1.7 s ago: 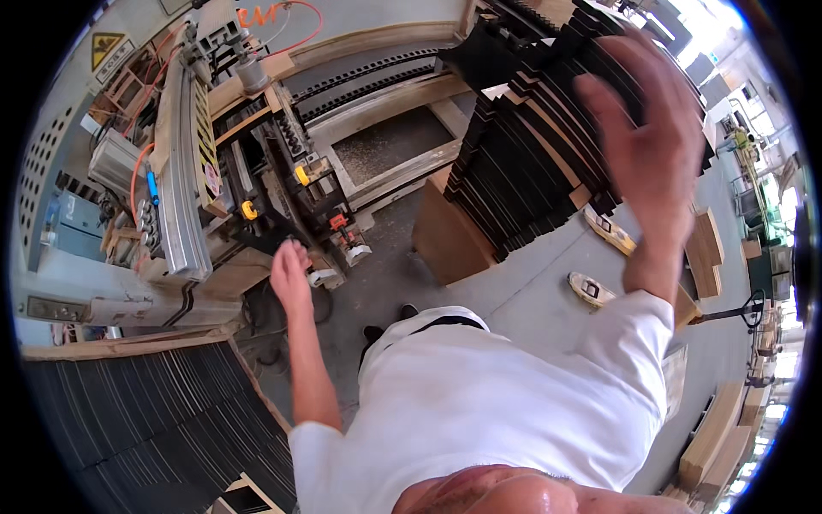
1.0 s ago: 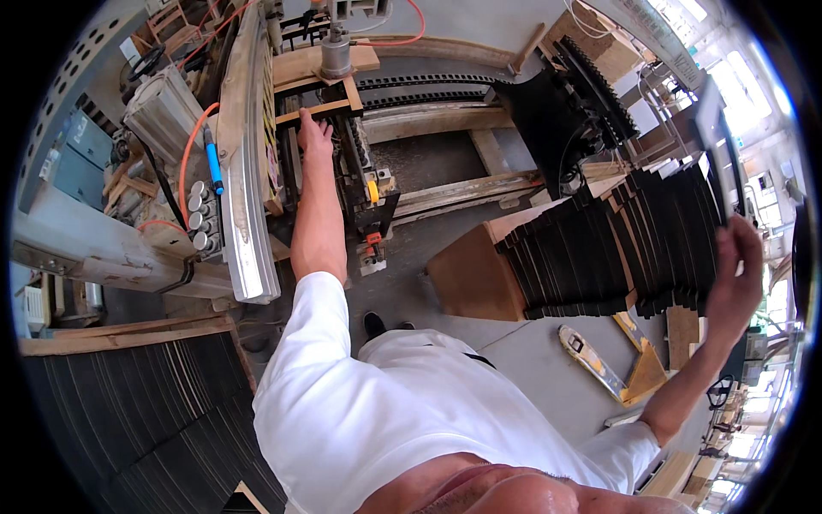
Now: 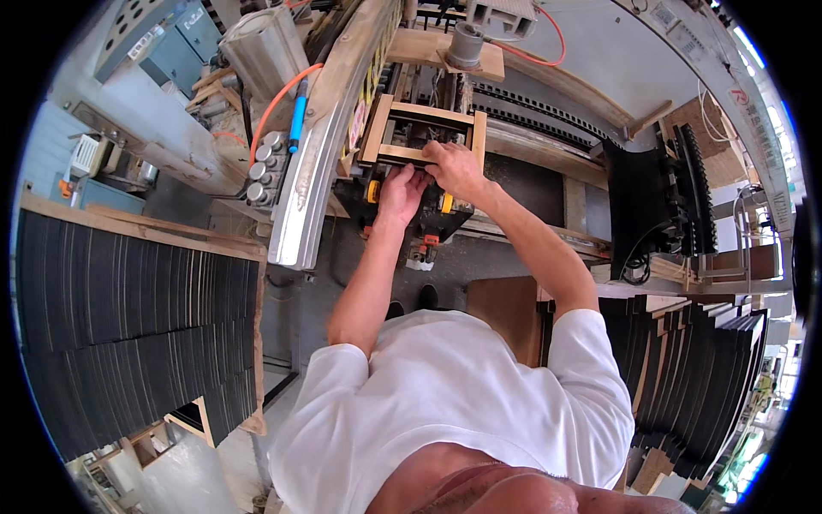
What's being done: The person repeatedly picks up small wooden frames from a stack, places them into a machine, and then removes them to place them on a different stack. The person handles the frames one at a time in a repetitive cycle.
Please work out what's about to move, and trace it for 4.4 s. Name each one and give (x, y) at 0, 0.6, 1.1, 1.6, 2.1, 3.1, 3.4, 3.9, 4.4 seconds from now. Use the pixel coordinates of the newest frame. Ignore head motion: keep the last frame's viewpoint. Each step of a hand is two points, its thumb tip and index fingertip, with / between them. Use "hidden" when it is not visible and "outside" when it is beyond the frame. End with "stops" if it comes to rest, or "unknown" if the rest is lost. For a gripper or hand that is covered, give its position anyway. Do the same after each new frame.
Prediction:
small wooden frame: (416, 137) (421, 230) (373, 254) (349, 282) (362, 276) (326, 321) (274, 408) (184, 424) (184, 418)
small wooden frame: (426, 136) (423, 90) (423, 87) (428, 88) (423, 87) (416, 84) (424, 88) (431, 88) (431, 88)
left hand: (411, 167)/(412, 156) (390, 269)/(389, 251) (353, 291)/(350, 276) (331, 306)/(328, 295) (339, 299)/(336, 292) (332, 337)/(326, 327) (279, 422)/(270, 410) (187, 438)/(186, 428) (175, 419)/(167, 422)
right hand: (431, 167)/(431, 152) (428, 113)/(424, 103) (424, 106)/(419, 98) (428, 104)/(421, 100) (422, 105)/(416, 101) (429, 102)/(424, 92) (428, 97)/(426, 86) (352, 197)/(354, 186) (282, 395)/(266, 388)

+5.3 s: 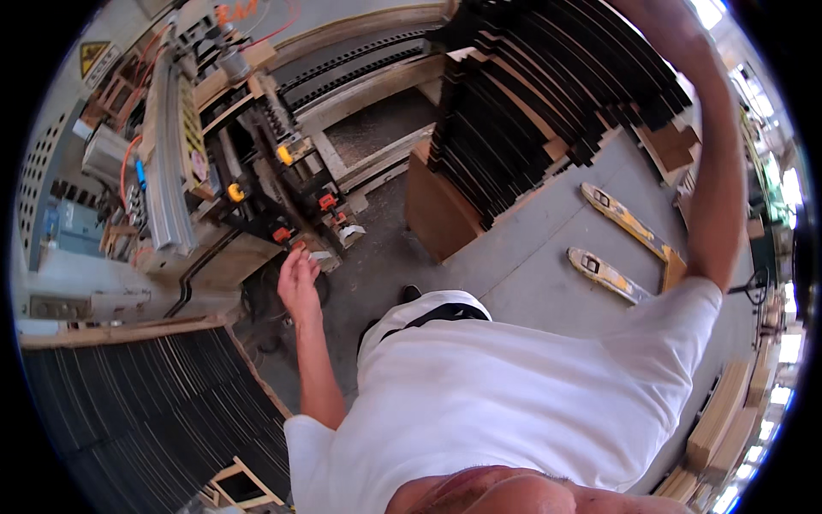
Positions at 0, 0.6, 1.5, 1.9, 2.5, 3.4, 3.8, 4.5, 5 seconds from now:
small wooden frame: (229, 105) (229, 105) (245, 146) (238, 146) (274, 207) (285, 291) (287, 291) (297, 274) (300, 273)
small wooden frame: hidden outside (253, 129) (248, 136) (231, 116) (229, 111) stops
left hand: (302, 259)/(299, 249) (237, 126)/(244, 131) (254, 164)/(255, 157) (250, 166)/(252, 159) (285, 238)/(282, 230) (290, 311)/(287, 307) (288, 311)/(288, 307) (299, 287)/(300, 287) (301, 283)/(300, 285)
right hand: (621, 12)/(621, 5) (644, 16)/(647, 0) (265, 147)/(259, 142) (266, 152)/(258, 145) (243, 128)/(234, 127) (230, 126)/(227, 121) (225, 128)/(222, 127) (235, 123)/(231, 118) (236, 120)/(230, 120)

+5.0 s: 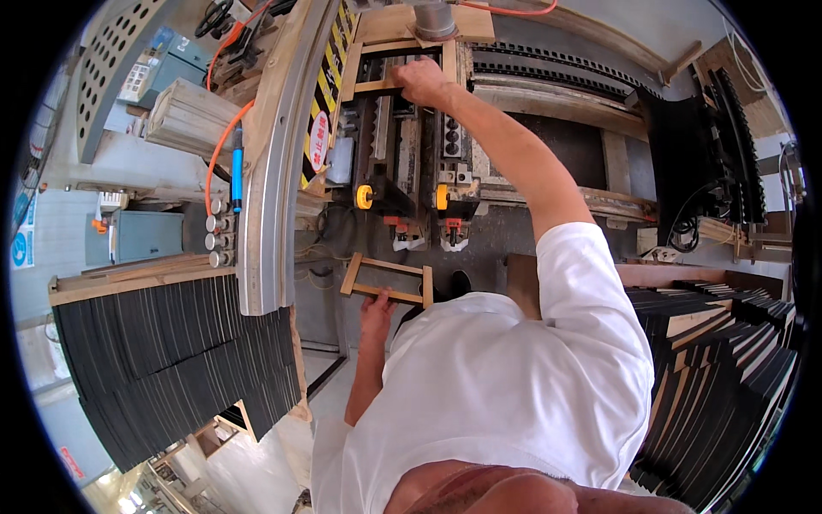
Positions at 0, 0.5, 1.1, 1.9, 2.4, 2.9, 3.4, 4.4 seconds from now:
small wooden frame: (388, 280) (380, 280) (327, 346) (232, 384) (232, 389) (230, 420) stops
small wooden frame: (399, 69) (395, 70) (395, 64) (405, 79) (405, 79) (405, 79) (405, 79) (392, 99)
small wooden frame: hidden hidden hidden hidden hidden hidden (765, 416) (433, 177)
left hand: (383, 292)/(382, 288) (381, 294)/(377, 287) (337, 376)/(327, 365) (229, 408)/(232, 404) (231, 407)/(231, 405) (280, 390)/(276, 381) (404, 223)/(408, 215) (399, 121)/(400, 121)
right hand: (411, 87)/(402, 82) (410, 88)/(405, 82) (416, 81)/(411, 63) (348, 280)/(347, 275) (354, 302)/(353, 295) (462, 460)/(457, 460) (738, 451)/(748, 442) (434, 234)/(430, 219)

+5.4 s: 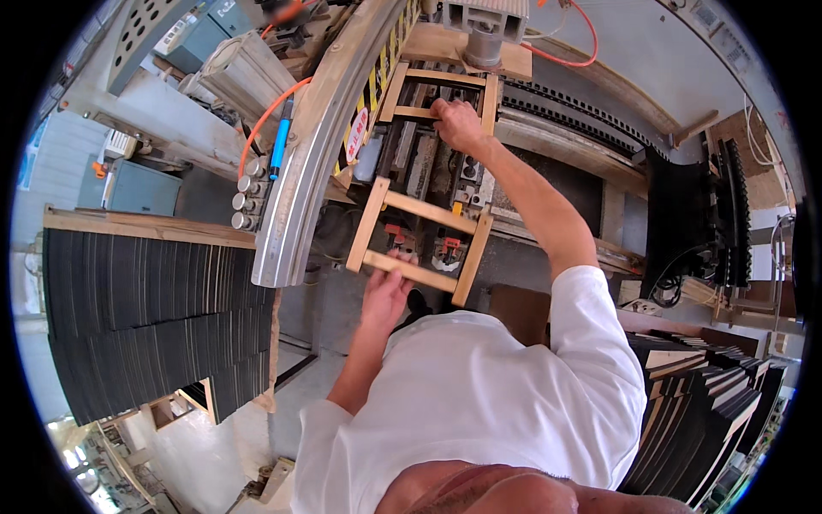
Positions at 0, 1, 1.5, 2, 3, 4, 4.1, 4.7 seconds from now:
small wooden frame: (420, 242) (351, 298) (357, 288) (387, 286) (292, 357) (191, 397) stops
small wooden frame: (439, 98) (444, 85) (440, 85) (434, 89) (430, 80) (447, 87) stops
left hand: (398, 272)/(397, 252) (339, 315)/(340, 302) (347, 302)/(347, 293) (375, 298)/(373, 288) (296, 376)/(289, 364) (202, 387)/(188, 386) (212, 387)/(194, 384) (219, 385)/(200, 384)
right hand: (439, 124)/(438, 113) (440, 105)/(439, 86) (443, 110)/(440, 89) (441, 114)/(439, 100) (445, 107)/(448, 85) (388, 295)/(388, 289) (388, 297)/(389, 291) (422, 321)/(422, 313)

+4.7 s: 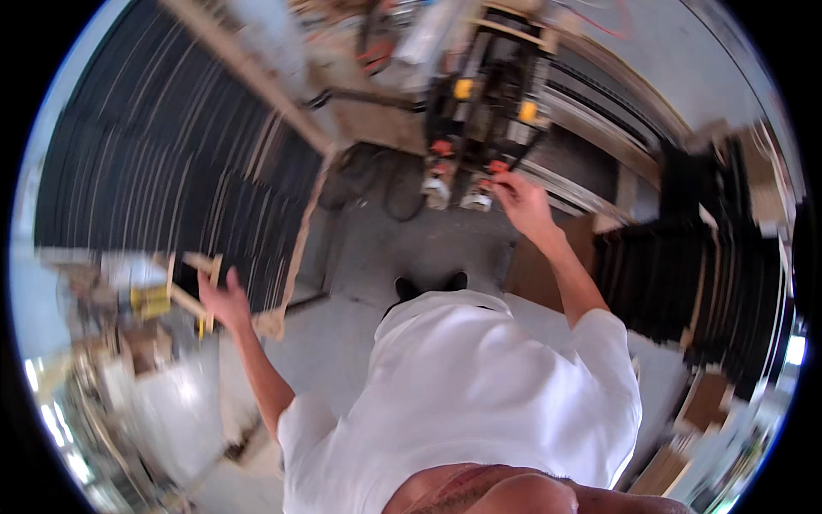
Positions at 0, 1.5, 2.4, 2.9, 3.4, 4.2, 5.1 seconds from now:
small wooden frame: (514, 26) (514, 26) (514, 26) (514, 26) (514, 26) (514, 26) (516, 47)
small wooden frame: hidden (628, 119) (604, 44) (583, 24) (580, 23) (627, 66) (537, 44)
left hand: (234, 268)/(210, 263) (471, 181)/(472, 176) (428, 208)/(424, 209) (442, 200)/(435, 201) (444, 195)/(437, 197) (513, 82)/(509, 80) (509, 72)/(513, 66)
right hand: (501, 189)/(501, 181) (614, 160)/(617, 139) (597, 39)/(597, 42) (575, 19)/(574, 19) (575, 22)/(575, 22) (621, 79)/(625, 85) (539, 69)/(539, 57)

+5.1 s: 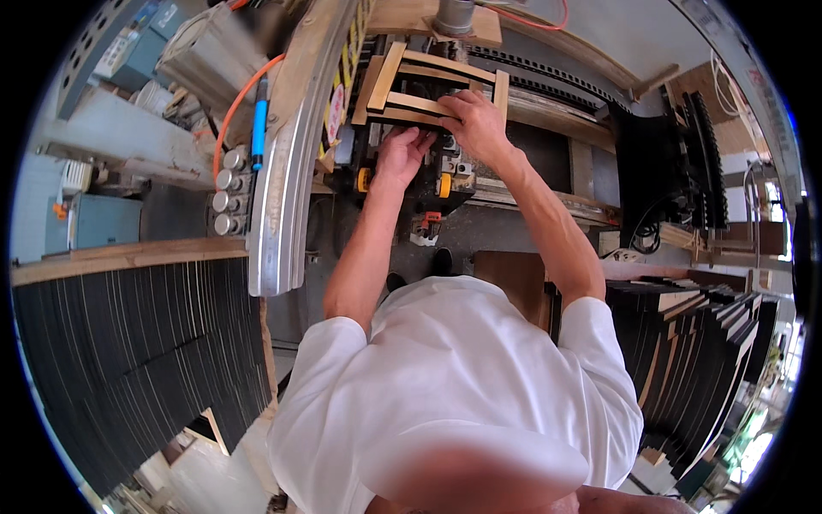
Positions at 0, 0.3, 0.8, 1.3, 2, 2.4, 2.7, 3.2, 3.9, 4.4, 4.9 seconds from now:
small wooden frame: (411, 100) (406, 100) (411, 213) (398, 250) (369, 274) (360, 279) (363, 278) (366, 283) (354, 287) (352, 306) (345, 310)
small wooden frame: (438, 86) (423, 92) (415, 67) (412, 57) (401, 60) (400, 61) (400, 60) (399, 59) (401, 52) stops
left hand: (413, 125)/(416, 113) (409, 125)/(412, 112) (399, 248)/(401, 229) (383, 284)/(386, 267) (352, 311)/(349, 293) (345, 305)/(343, 295) (346, 302)/(345, 292) (351, 306)/(350, 298) (351, 306)/(347, 298) (351, 319)/(350, 313) (349, 323)/(346, 317)
right hand: (447, 121)/(445, 104) (431, 126)/(421, 107) (420, 93)/(410, 77) (409, 77)/(400, 64) (396, 82)/(388, 66) (394, 80)/(384, 71) (397, 83)/(390, 69) (394, 83)/(392, 68) (406, 82)/(396, 67) (404, 85)/(398, 67) (404, 82)/(398, 61)

